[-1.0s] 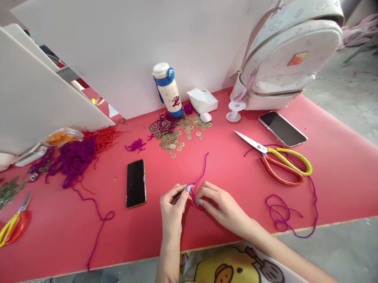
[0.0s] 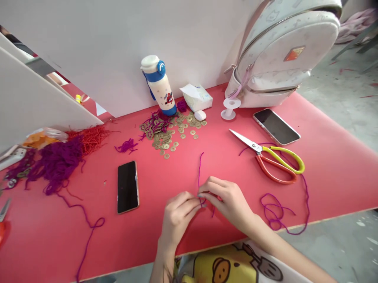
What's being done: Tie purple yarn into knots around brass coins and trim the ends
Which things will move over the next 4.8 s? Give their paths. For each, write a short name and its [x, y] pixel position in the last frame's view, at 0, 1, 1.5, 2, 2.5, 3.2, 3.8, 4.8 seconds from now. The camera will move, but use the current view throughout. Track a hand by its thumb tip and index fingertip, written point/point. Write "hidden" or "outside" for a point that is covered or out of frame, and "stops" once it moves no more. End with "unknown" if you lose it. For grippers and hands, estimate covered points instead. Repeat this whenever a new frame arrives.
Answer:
purple yarn strand knotted with brass coins: [201, 200] [203, 227] [180, 203] [176, 189] [176, 187] [177, 187] [178, 187] [184, 185]
left hand: [201, 202]/[205, 206] [203, 236]/[202, 239] [179, 194]/[179, 194] [173, 182]/[175, 182] [174, 181]/[176, 181] [175, 180]/[177, 182] [175, 182]/[179, 181] [182, 183]/[186, 184]
right hand: [201, 190]/[200, 198] [206, 193]/[220, 204] [219, 180]/[206, 177] [183, 200]/[178, 192] [181, 190]/[179, 191] [174, 196]/[179, 197] [180, 195]/[179, 200] [194, 176]/[191, 183]

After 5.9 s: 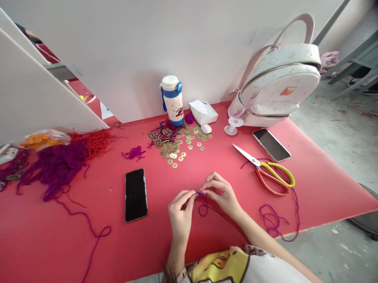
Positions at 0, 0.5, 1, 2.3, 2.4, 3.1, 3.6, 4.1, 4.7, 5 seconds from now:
right hand: [202, 188]/[200, 192] [200, 189]/[202, 191] [199, 191]/[200, 192] [200, 195]/[203, 196] [201, 196]/[204, 196] [207, 190]/[206, 194] [205, 197]/[206, 200] [248, 182]/[243, 195] [198, 205]/[200, 209] [199, 208]/[200, 213]

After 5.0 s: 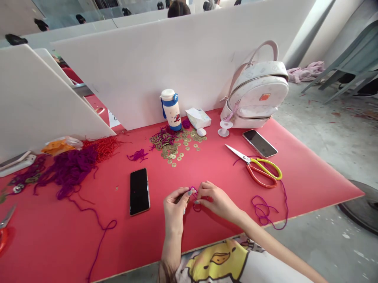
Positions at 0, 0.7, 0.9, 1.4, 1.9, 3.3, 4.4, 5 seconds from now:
purple yarn strand knotted with brass coins: [194, 194] [196, 199] [197, 198] [194, 194] [191, 194] [201, 200] [202, 202] [198, 201]
left hand: [191, 190]/[189, 189] [196, 196]/[195, 191] [196, 197]/[198, 196] [193, 191]/[193, 192] [189, 190]/[189, 191] [199, 202]/[203, 204] [199, 199]/[202, 204] [194, 199]/[196, 202]
right hand: [195, 199]/[197, 204] [212, 179]/[204, 179] [214, 174]/[206, 173] [193, 199]/[191, 194] [192, 198]/[188, 199] [198, 189]/[197, 193] [200, 192]/[197, 198] [201, 191]/[201, 197]

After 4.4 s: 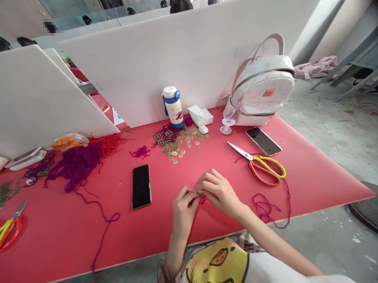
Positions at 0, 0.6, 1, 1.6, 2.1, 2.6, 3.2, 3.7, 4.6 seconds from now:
purple yarn strand knotted with brass coins: [201, 197] [198, 197] [195, 199] [205, 202] [200, 201] [198, 200] [202, 212] [203, 215] [192, 200]
left hand: [199, 194]/[202, 200] [194, 195]/[196, 198] [187, 190]/[186, 195] [204, 204]/[206, 209] [196, 203]/[198, 206] [192, 202]/[195, 204] [198, 206]/[201, 211] [201, 213]/[203, 218] [189, 190]/[189, 195]
right hand: [200, 188]/[197, 193] [201, 187]/[201, 193] [205, 204]/[203, 208] [207, 191]/[203, 196] [198, 201]/[197, 206] [197, 201]/[198, 208] [197, 214]/[203, 209] [216, 182]/[223, 194] [189, 207]/[186, 199]

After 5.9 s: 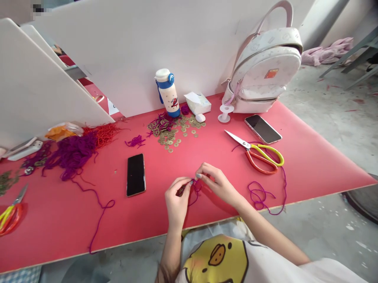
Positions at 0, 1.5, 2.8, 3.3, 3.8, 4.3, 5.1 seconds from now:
purple yarn strand knotted with brass coins: [196, 185] [193, 187] [197, 187] [200, 187] [194, 185] [201, 191] [197, 190]
left hand: [189, 182]/[193, 182] [188, 184]/[193, 186] [194, 184]/[193, 184] [199, 189]/[201, 188] [191, 183]/[192, 186] [198, 192]/[200, 195] [192, 186]/[195, 187]
right hand: [197, 173]/[196, 180] [199, 197]/[206, 197] [198, 179]/[191, 184] [205, 165]/[201, 173] [194, 189]/[193, 193] [197, 182]/[199, 187] [194, 182]/[196, 188]

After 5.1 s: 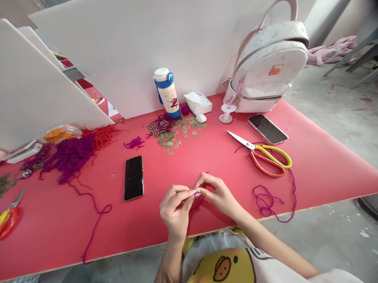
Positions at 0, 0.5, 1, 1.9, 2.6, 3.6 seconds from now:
purple yarn strand knotted with brass coins: [197, 195] [206, 199] [196, 191] [195, 189] [192, 189] [199, 190]
left hand: [192, 191]/[195, 192] [205, 207]/[205, 211] [191, 183]/[192, 187] [193, 182]/[194, 190] [191, 181]/[192, 185] [197, 187]/[201, 187]
right hand: [194, 187]/[197, 193] [210, 171]/[220, 183] [214, 180]/[211, 186] [190, 193]/[196, 197] [189, 194]/[193, 197] [206, 177]/[204, 185]

